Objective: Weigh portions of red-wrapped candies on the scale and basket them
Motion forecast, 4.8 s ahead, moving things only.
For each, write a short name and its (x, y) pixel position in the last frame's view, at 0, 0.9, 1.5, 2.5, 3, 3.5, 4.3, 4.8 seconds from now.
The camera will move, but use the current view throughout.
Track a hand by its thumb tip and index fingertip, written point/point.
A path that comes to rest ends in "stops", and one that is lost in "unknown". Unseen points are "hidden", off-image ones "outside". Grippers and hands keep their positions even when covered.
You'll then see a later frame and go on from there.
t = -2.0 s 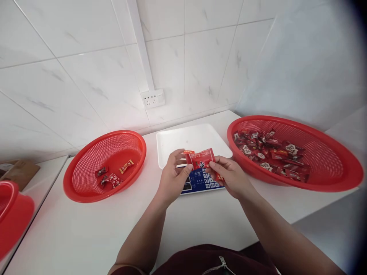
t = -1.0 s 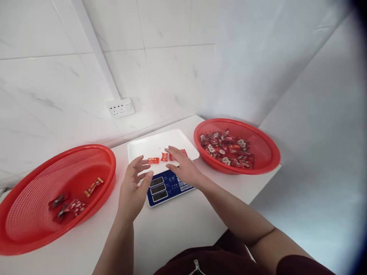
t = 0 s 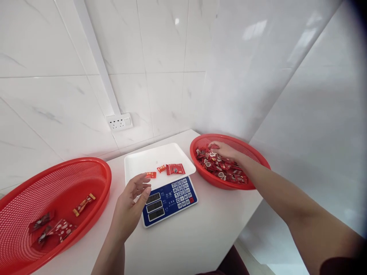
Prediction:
small orange-red candy: (151, 175) (151, 175) (151, 175) (151, 175) (151, 175) (151, 175) (151, 175) (145, 171)
dark red candy packet with white label: hidden (167, 158) (199, 205) (191, 235) (188, 233) (175, 179) hidden hidden
left hand: (149, 188)/(146, 175) (131, 186)/(128, 176) (128, 186)/(126, 176) (199, 249)/(190, 228) (190, 236)/(190, 237) (190, 243)/(190, 239) (195, 253)/(192, 245) (196, 256)/(193, 245)

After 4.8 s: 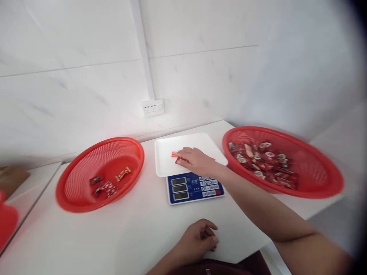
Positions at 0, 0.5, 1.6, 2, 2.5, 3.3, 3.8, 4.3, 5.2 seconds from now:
red plastic mesh basket: (100, 174) (100, 174) (100, 174) (100, 174) (100, 174) (100, 174) (100, 174) (100, 174) (83, 175)
small red candy: hidden hidden hidden hidden (207, 221) (213, 227) (211, 229) (207, 223) (208, 223)
left hand: (221, 242)/(217, 232) (221, 236)/(218, 230) (221, 243)/(219, 233) (219, 245)/(220, 234) (218, 232)/(220, 229) (213, 228)/(221, 248) (216, 229)/(229, 256) (211, 226)/(220, 249) (117, 185)/(109, 177)

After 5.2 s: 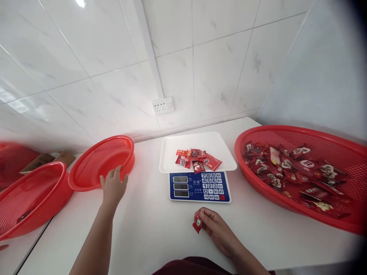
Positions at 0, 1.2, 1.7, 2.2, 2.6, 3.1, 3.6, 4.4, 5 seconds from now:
red plastic mesh basket: (102, 163) (118, 168) stops
flat bright red candy packet: (212, 162) (212, 162) (212, 162) (212, 162) (208, 157) (196, 144) (196, 154) (148, 173) (141, 169)
bunch of red-wrapped candies: (186, 158) (191, 156) (149, 151) (132, 170) stops
dark red candy packet with white label: (198, 167) (198, 167) (198, 167) (198, 167) (198, 167) (198, 167) (192, 158) (158, 156) (140, 155)
small red candy: (198, 223) (197, 222) (196, 225) (196, 223) (195, 224) (195, 225) (195, 224) (193, 228) (197, 189)
left hand: (126, 173)/(121, 167) (193, 158)/(194, 151) (156, 151)/(154, 150) (213, 179)/(215, 157) (210, 163)/(206, 156) (199, 148)/(194, 148) (190, 163)/(191, 158) (153, 176)/(148, 159) (155, 192)/(154, 179)
right hand: (199, 211)/(198, 221) (197, 214)/(194, 222) (195, 216)/(194, 224) (196, 216)/(194, 224) (195, 217)/(193, 225) (195, 218)/(193, 226) (194, 218)/(192, 225) (193, 220)/(192, 228) (196, 191)/(192, 187)

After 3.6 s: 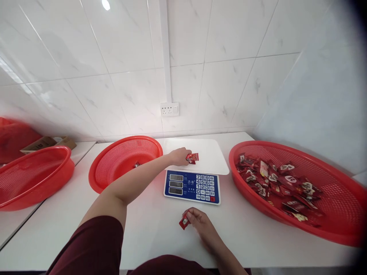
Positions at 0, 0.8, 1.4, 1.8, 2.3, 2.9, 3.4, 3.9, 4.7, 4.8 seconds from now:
flat bright red candy packet: (194, 157) (148, 167) (141, 163) stops
dark red candy packet with white label: (190, 159) (155, 153) (141, 151) stops
small red candy: (185, 221) (183, 224) (191, 188) (167, 161) stops
handful of red candy packets: hidden hidden hidden hidden hidden hidden hidden (287, 161) (190, 154) (186, 157)
left hand: (188, 163)/(189, 160) (153, 169)/(151, 154) (155, 182)/(154, 172) (193, 222)/(196, 221) (192, 220)/(194, 220) (193, 217)/(194, 219) (193, 218)/(194, 219) (194, 220)/(195, 221) (191, 222)/(194, 222) (191, 222)/(195, 221)
right hand: (186, 211)/(183, 219) (185, 212)/(182, 221) (191, 186)/(188, 183) (229, 166)/(229, 150) (271, 190)/(273, 188) (237, 171)/(243, 155) (261, 178)/(259, 174) (277, 156)/(282, 160) (204, 155)/(200, 146) (204, 155)/(200, 145)

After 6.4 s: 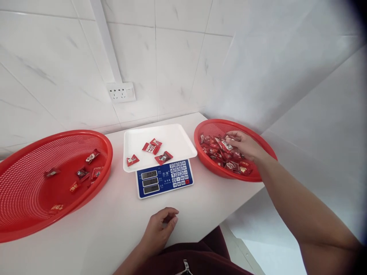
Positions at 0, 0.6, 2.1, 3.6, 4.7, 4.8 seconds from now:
small red candy: (132, 160) (132, 160) (140, 172) hidden hidden hidden
red candy packets with cream labels: (232, 140) (171, 142) (171, 150) stops
dark red candy packet with round logo: hidden hidden hidden hidden (194, 166) (196, 188)
right hand: (226, 141)/(226, 135) (166, 138)/(166, 131) (146, 173)/(139, 175) (211, 146)/(212, 146) (191, 161)/(185, 157) (193, 190)/(187, 180)

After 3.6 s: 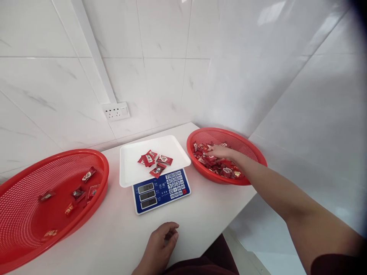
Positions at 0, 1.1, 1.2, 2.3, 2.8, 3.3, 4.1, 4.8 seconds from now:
dark red candy packet with round logo: hidden (188, 176) (193, 197) (147, 187) (148, 171) stops
left hand: (176, 234)/(179, 229) (177, 238)/(181, 229) (177, 237)/(181, 228) (143, 191)/(141, 192) (145, 175)/(138, 166) (185, 235)/(185, 231) (179, 235)/(182, 235) (177, 231)/(179, 231)
right hand: (202, 154)/(204, 154) (184, 171)/(179, 167) (189, 200)/(183, 190) (175, 219)/(169, 216) (176, 221)/(170, 219) (174, 225)/(171, 225) (171, 203)/(169, 201) (148, 154)/(149, 153)

